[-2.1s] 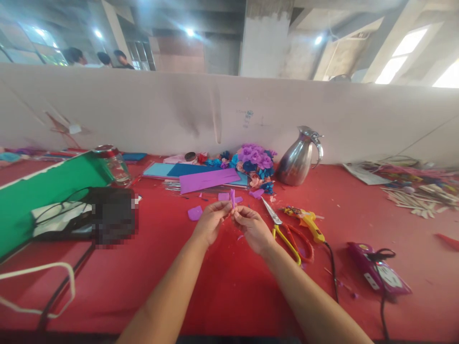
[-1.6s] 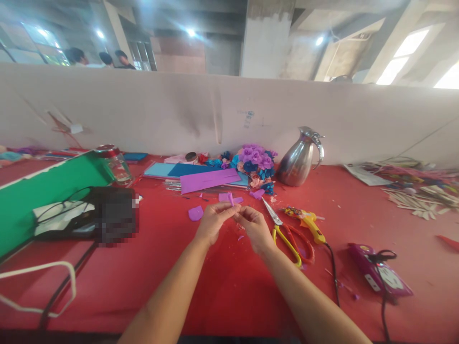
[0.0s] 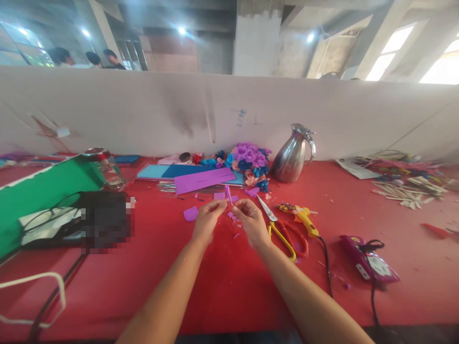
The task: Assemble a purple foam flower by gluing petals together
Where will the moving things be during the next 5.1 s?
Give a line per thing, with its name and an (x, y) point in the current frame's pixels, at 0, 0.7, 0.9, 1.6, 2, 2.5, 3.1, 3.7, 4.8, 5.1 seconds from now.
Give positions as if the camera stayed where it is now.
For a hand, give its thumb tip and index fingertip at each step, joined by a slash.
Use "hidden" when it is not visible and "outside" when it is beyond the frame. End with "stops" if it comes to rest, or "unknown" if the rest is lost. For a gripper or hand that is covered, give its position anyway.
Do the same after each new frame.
purple foam flower bud on a thin stem: (229, 196) (206, 193) (211, 193) (220, 195) (206, 190) (196, 189) (200, 191) (199, 192) (212, 196) (211, 196)
purple foam petal: (252, 192) (252, 192) (252, 192) (252, 192) (252, 192) (252, 192) (252, 192) (252, 191) (228, 209) (225, 209)
left hand: (228, 203)/(228, 208) (215, 198)/(211, 199) (217, 200)/(213, 199) (226, 204)/(223, 204) (216, 197)/(212, 200) (206, 192)/(201, 197) (215, 196)/(211, 199) (216, 197)/(212, 202) (227, 206)/(225, 206) (229, 208)/(226, 205)
right hand: (232, 208)/(236, 207) (229, 217)/(228, 221) (230, 213)/(229, 218) (230, 214)/(226, 215) (229, 215)/(225, 218) (232, 215)/(228, 218) (221, 222)/(222, 230) (253, 190)/(259, 183) (223, 216)/(223, 205) (224, 216)/(223, 210)

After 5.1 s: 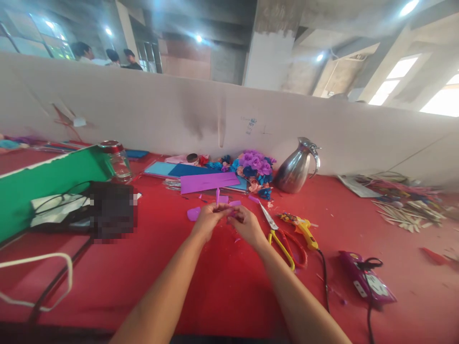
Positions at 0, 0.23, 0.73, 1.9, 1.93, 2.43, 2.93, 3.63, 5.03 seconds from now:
purple foam flower bud on a thin stem: (217, 198) (212, 197) (223, 202) (228, 223) (228, 223) (229, 225) (229, 225) (229, 216) (228, 204)
yellow hot glue gun: (303, 227) (303, 227) (303, 226) (258, 234) (258, 235) (256, 238) (259, 237) (279, 229) (305, 225)
purple foam petal: (229, 212) (236, 218) stops
left hand: (234, 211)/(231, 208) (229, 208)/(223, 208) (233, 216)/(230, 215) (232, 226)/(230, 227) (232, 226)/(230, 228) (230, 232)/(231, 229) (231, 232)/(231, 230) (230, 229)/(231, 228) (240, 218)/(233, 211)
right hand: (228, 218)/(227, 213) (242, 217)/(241, 218) (298, 231)/(300, 232) (252, 245)/(256, 253) (252, 245)/(256, 253) (250, 247)/(253, 254) (252, 247)/(260, 257) (271, 234)/(275, 246) (236, 216)/(232, 218)

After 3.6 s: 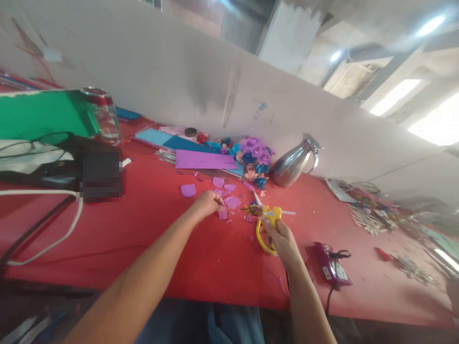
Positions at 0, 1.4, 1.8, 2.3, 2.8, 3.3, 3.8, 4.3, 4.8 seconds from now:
purple foam flower bud on a thin stem: (223, 197) (226, 185) (224, 173) (228, 178) (231, 180) (234, 183) (235, 185) stops
yellow hot glue gun: (271, 215) (292, 215) stops
purple foam petal: (232, 203) (232, 202) (235, 197) (241, 187) stops
left hand: (223, 210)/(223, 209) (237, 200)/(230, 192) (226, 180)/(225, 186) (231, 187)/(225, 188) (237, 189)/(230, 192) (237, 193)/(231, 193) stops
right hand: (264, 218)/(264, 229) (232, 198)/(227, 199) (240, 193)/(236, 194) (249, 187)/(245, 188) (251, 185)/(249, 189) (251, 185)/(249, 189) (250, 187)/(247, 189) (250, 187)/(245, 189) (247, 188)/(244, 190)

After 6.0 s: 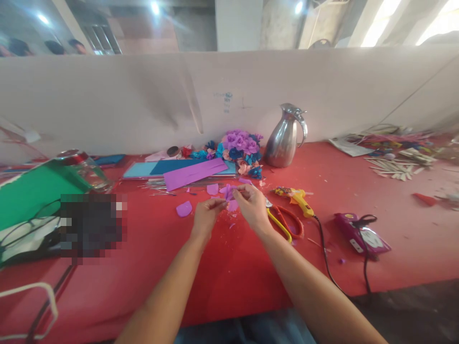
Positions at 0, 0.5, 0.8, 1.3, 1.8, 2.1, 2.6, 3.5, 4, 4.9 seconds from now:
purple foam flower bud on a thin stem: (228, 193) (227, 192) (227, 193) (225, 192) (225, 193) (225, 192) (217, 186) (215, 186) (217, 190) (227, 196)
left hand: (229, 204)/(228, 203) (228, 203)/(228, 202) (228, 203)/(227, 200) (228, 202)/(229, 201) (227, 202)/(228, 201) (228, 202)/(228, 200) (221, 198)/(221, 197) (219, 195)/(221, 195) (221, 197)/(221, 199) (227, 201)/(229, 200)
right hand: (233, 190)/(232, 193) (237, 196)/(229, 191) (229, 199)/(226, 198) (226, 201)/(225, 198) (221, 202)/(222, 199) (221, 202)/(223, 198) (218, 204)/(218, 207) (222, 207)/(218, 208) (224, 203)/(218, 203) (231, 196)/(229, 196)

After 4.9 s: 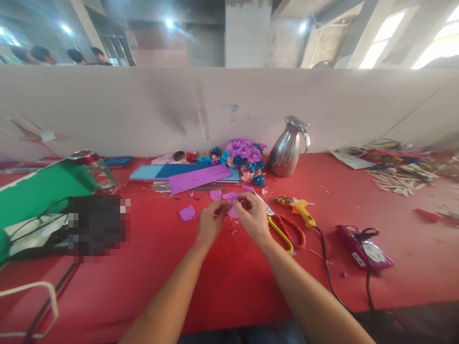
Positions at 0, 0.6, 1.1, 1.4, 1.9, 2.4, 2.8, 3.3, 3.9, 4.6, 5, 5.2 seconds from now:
purple foam flower bud on a thin stem: (232, 202) (232, 201) (234, 202) (234, 203) (234, 202) (235, 203) (235, 203) (236, 208) (233, 202) (224, 192) (222, 194) (222, 195)
left hand: (231, 206)/(233, 206) (230, 206)/(232, 207) (232, 209)/(233, 211) (232, 208)/(233, 211) (233, 211)/(233, 214) (235, 211)/(234, 215) (235, 212)/(235, 214) (238, 217)/(237, 219) (233, 211)/(232, 213) (226, 203)/(228, 202) stops
right hand: (236, 202)/(233, 202) (238, 202)/(233, 201) (240, 199)/(233, 199) (238, 198)/(234, 202) (237, 198)/(235, 203) (238, 195)/(239, 204) (240, 199)/(236, 200) (238, 200)/(240, 206) (241, 191)/(238, 199) (224, 206)/(222, 209) stops

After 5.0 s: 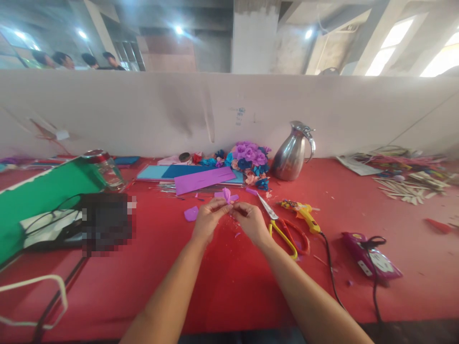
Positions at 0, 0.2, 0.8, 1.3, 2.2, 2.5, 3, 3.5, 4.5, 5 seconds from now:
purple foam flower bud on a thin stem: (227, 196) (227, 197) (228, 200) (230, 200) (236, 205) (235, 203) (232, 200) (229, 198) (223, 190) (218, 190)
left hand: (232, 206)/(232, 204) (232, 206)/(233, 206) (232, 206)/(234, 206) (228, 205)/(232, 204) (234, 209)/(236, 209) (234, 208)/(236, 209) (232, 207)/(234, 209) (231, 205)/(231, 207) (231, 204)/(229, 201) (223, 200)/(221, 201)
right hand: (229, 210)/(226, 212) (229, 211)/(226, 213) (229, 210)/(226, 209) (242, 200)/(239, 199) (242, 203)/(239, 208) (243, 198)/(243, 208) (245, 197)/(245, 206) (240, 201)/(240, 206) (229, 212)/(223, 213) (244, 205)/(240, 200)

